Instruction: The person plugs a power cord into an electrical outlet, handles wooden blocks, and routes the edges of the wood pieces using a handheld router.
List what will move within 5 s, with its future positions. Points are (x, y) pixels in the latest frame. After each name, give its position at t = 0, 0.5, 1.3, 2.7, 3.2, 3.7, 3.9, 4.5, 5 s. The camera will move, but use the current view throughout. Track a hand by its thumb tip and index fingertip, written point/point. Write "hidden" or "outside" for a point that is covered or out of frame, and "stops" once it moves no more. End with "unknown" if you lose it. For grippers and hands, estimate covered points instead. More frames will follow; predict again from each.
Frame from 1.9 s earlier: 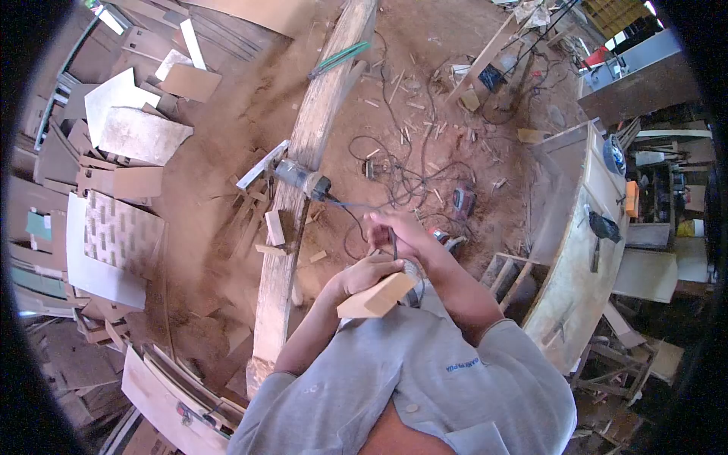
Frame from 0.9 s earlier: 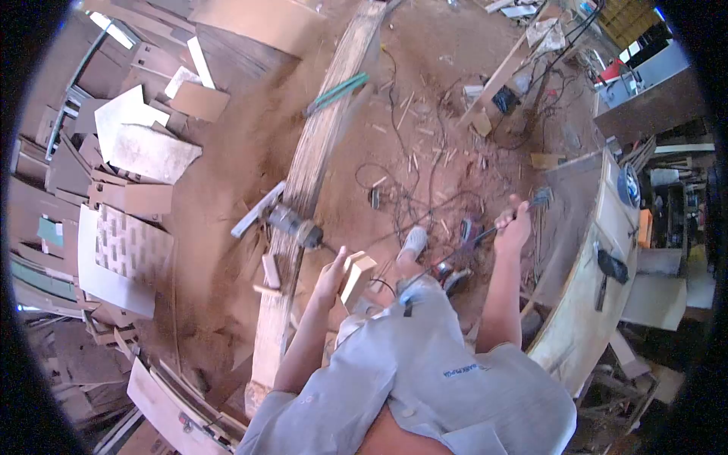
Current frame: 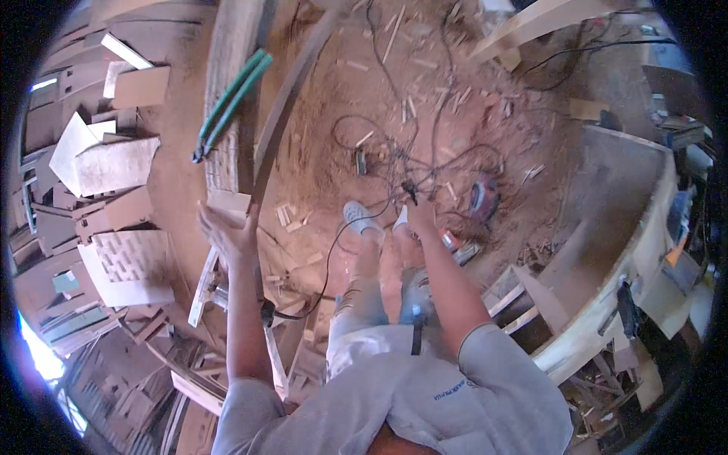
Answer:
black power cord with plug: (409, 189) (385, 151) (382, 189) (436, 380) (393, 415) (454, 404) (400, 438) (346, 392) (311, 355)
extension socket box: (362, 163) (362, 163) (349, 207) (352, 407) (364, 419) (340, 429) (347, 424) (324, 385) (292, 335)
beveled wooden block: (229, 208) (207, 264) (230, 203) (228, 219) stops
left hand: (254, 210)/(199, 202) (214, 248)/(201, 239) (253, 204)/(194, 201) (371, 423)/(374, 410) (377, 435)/(384, 421) (324, 440)/(342, 429) (325, 437)/(349, 425) (303, 401)/(332, 393) (266, 361)/(298, 357)
right hand: (407, 196)/(411, 198) (373, 158)/(376, 151) (380, 213)/(386, 212) (417, 396)/(427, 379) (384, 430)/(387, 420) (434, 411)/(449, 400) (397, 447)/(402, 446) (352, 428)/(356, 423) (300, 394)/(305, 390)

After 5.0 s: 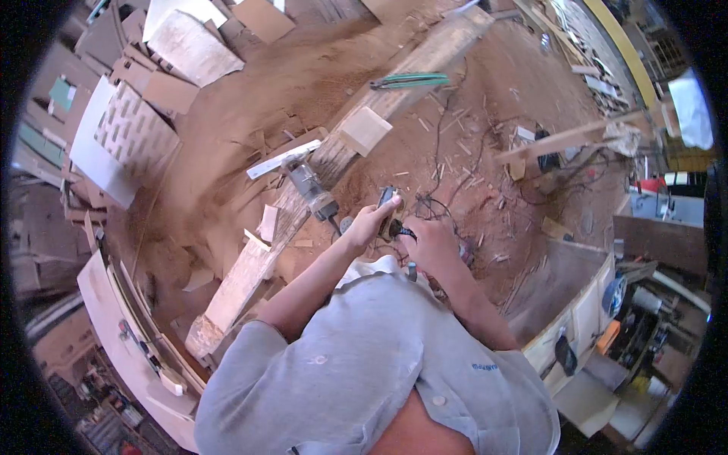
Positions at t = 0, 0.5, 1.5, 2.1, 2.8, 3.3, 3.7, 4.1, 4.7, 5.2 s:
black power cord with plug: (397, 229) (405, 188) (305, 299) hidden hidden hidden hidden hidden hidden hidden
extension socket box: (389, 209) (392, 188) (346, 247) hidden hidden hidden hidden hidden hidden hidden
beveled wooden block: (365, 131) (365, 131) (304, 183) (200, 341) (200, 328) (161, 360) (157, 364) (154, 363) (158, 366) (166, 381)
stack of beveled wooden blocks: hidden hidden (172, 381) (172, 381) (170, 379) (164, 384) (159, 381) (156, 380) (162, 377) (174, 405)
left hand: (395, 195)/(399, 217) (361, 202)/(360, 210) (273, 322)/(273, 313) (186, 351)/(189, 347) (168, 376)/(162, 388) (161, 401)/(149, 372) (154, 396)/(147, 367) (146, 390)/(142, 366) (150, 386)/(147, 362) (171, 425)/(159, 390)
right hand: (401, 236)/(409, 232) (404, 196)/(408, 186) (313, 207)/(293, 166) (212, 355)/(190, 326) (203, 346)/(197, 316) (154, 367)/(159, 348) (146, 368)/(154, 353) (143, 368)/(151, 353) (149, 372)/(156, 356) (156, 379)/(163, 373)

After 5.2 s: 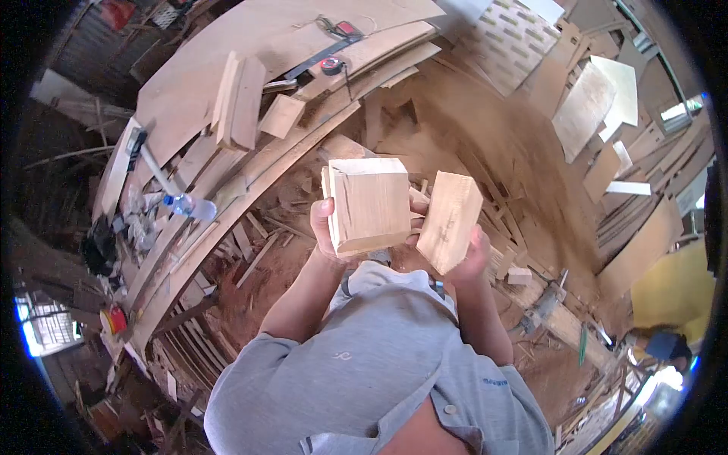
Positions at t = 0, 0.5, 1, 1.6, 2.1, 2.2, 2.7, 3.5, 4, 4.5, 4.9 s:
beveled wooden block: (449, 222) (478, 308) (462, 319) (409, 190) (264, 122) (347, 139) stops
stack of beveled wooden blocks: (366, 206) (371, 314) (367, 290) (319, 125) (225, 144) (224, 152) (261, 126) (316, 117) (303, 126) (275, 130) (283, 125)
beveled wooden block: (281, 116) (281, 116) (281, 116) (281, 116) (281, 116) (276, 112) (295, 98) (422, 157) (386, 148) (332, 136) (310, 114)
left hand: (320, 201)/(395, 173) (323, 360)/(403, 274) (369, 312)/(374, 273) (327, 133)/(290, 109) (211, 129)/(224, 122) (208, 138)/(223, 131) (226, 112)/(257, 100) (274, 91)/(323, 85) (258, 103)/(304, 94) (233, 113)/(271, 99) (267, 108)/(278, 94)
right hand: (481, 226)/(431, 192) (517, 314)/(449, 264) (477, 296)/(434, 258) (417, 183)/(397, 178) (279, 122)/(286, 129) (277, 120)/(287, 123) (311, 101)/(308, 73) (431, 146)/(443, 145) (404, 130)/(396, 126) (350, 103)/(331, 109) (305, 125)/(317, 119)

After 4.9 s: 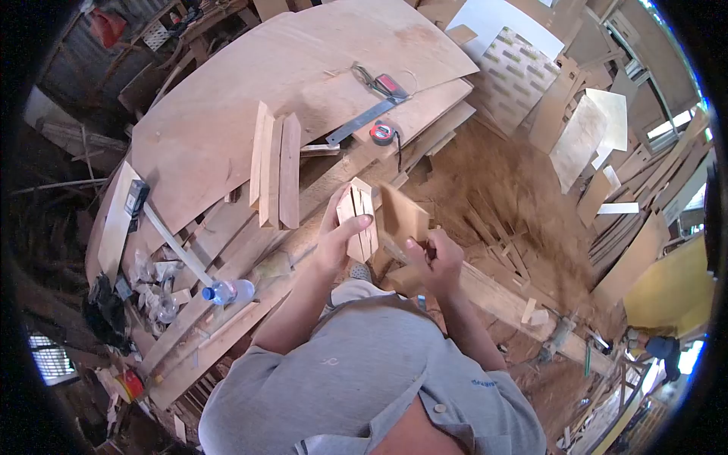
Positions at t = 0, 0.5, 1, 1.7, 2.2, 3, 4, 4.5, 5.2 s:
stack of beveled wooden blocks: (358, 220) (329, 219) (329, 185) (327, 173) stops
beveled wooden block: (403, 220) (371, 186) (342, 169) (331, 167) (331, 167) (331, 167) (331, 167) hidden hidden
beveled wooden block: hidden hidden hidden (329, 234) (388, 218) (459, 279) (465, 275) (468, 279) (468, 280)
left hand: (367, 220)/(358, 189) (303, 205)/(327, 197) (304, 169)/(330, 162) (313, 220)/(331, 215) (411, 218)/(388, 209) (420, 273)/(405, 270) (293, 177)/(248, 162) (331, 173)/(307, 153) (506, 309)/(504, 300)
right hand: (410, 242)/(421, 235) (387, 202)/(392, 184) (366, 171)/(358, 151) (383, 164)/(385, 169) (416, 236)/(418, 222) (473, 281)/(480, 261) (459, 292)/(479, 256) (466, 289)/(501, 273) (552, 334)/(563, 342)

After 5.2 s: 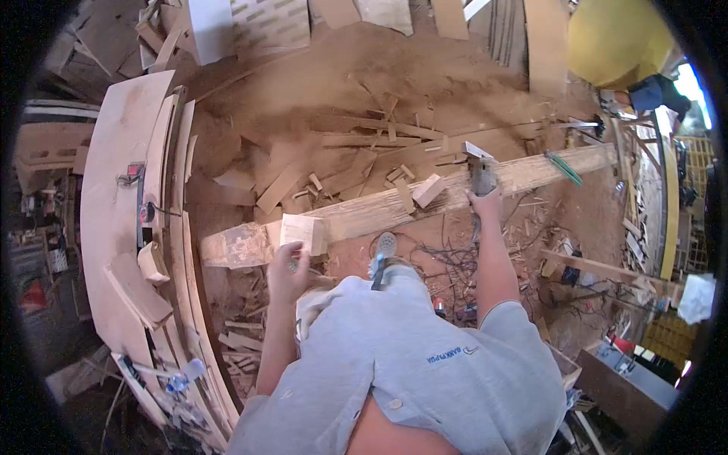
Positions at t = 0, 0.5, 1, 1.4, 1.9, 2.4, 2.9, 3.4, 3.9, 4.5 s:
handheld router with edge guide: (482, 179) (482, 211) (346, 293) (327, 313) (368, 263) (363, 215) (335, 203) (310, 200) (296, 199) (282, 198)
beveled wooden block: (300, 233) (300, 233) (300, 233) (300, 233) (300, 233) (300, 233) (300, 223) (296, 219) (293, 217) (292, 224)
left hand: (305, 254)/(300, 245) (455, 273)/(443, 219) (370, 325)/(330, 289) (349, 351)/(307, 321) (369, 325)/(334, 276) (323, 253)/(309, 240) (292, 223)/(277, 227) (284, 225)/(276, 224) stops
right hand: (469, 192)/(498, 186) (471, 220)/(460, 209) (382, 327)/(362, 314) (329, 312)/(307, 299) (350, 238)/(339, 215) (356, 220)/(339, 198) (323, 204)/(316, 197) (308, 221)/(294, 203) (296, 221)/(281, 201) (280, 221)/(266, 199)

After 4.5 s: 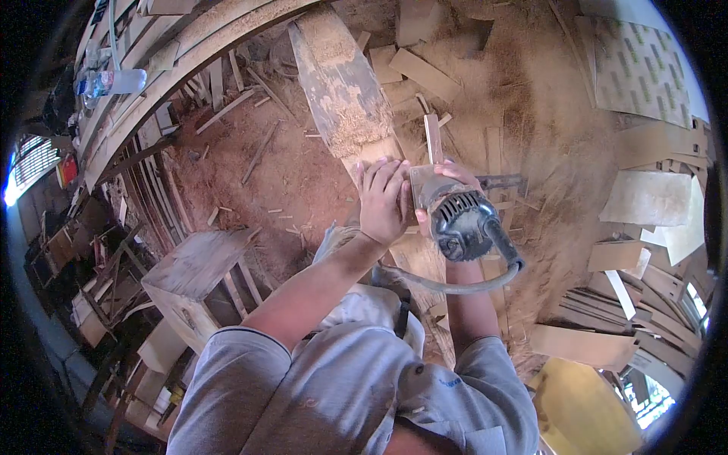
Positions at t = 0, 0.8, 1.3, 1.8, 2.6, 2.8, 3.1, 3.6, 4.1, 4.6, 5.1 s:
handheld router with edge guide: (457, 217) (449, 263) (450, 234) (468, 211) (454, 206) (454, 163) (520, 206) (498, 316) (472, 297) (458, 258) (460, 241)
beveled wooden block: (405, 188) (413, 186) (413, 179) (411, 188) (408, 189) (405, 189) (416, 193) (392, 211) (407, 223) (419, 195) (417, 191)
left hand: (406, 185)/(405, 163) (406, 184)/(405, 162) (408, 182)/(409, 160) (409, 182)/(413, 160) (410, 185)/(413, 161) (405, 189)/(414, 162) (414, 185)/(412, 162) (381, 220)/(362, 208) (407, 205)/(399, 188) (408, 202)/(405, 176) (412, 205)/(408, 174)
right hand: (415, 208)/(449, 169) (419, 247)/(447, 217) (415, 220)/(447, 186) (449, 199)/(464, 166) (417, 199)/(449, 162) (429, 158)/(447, 135) (465, 188)/(507, 159) (466, 300)/(498, 284) (431, 289)/(468, 265) (436, 240)/(451, 222) (420, 231)/(455, 195)

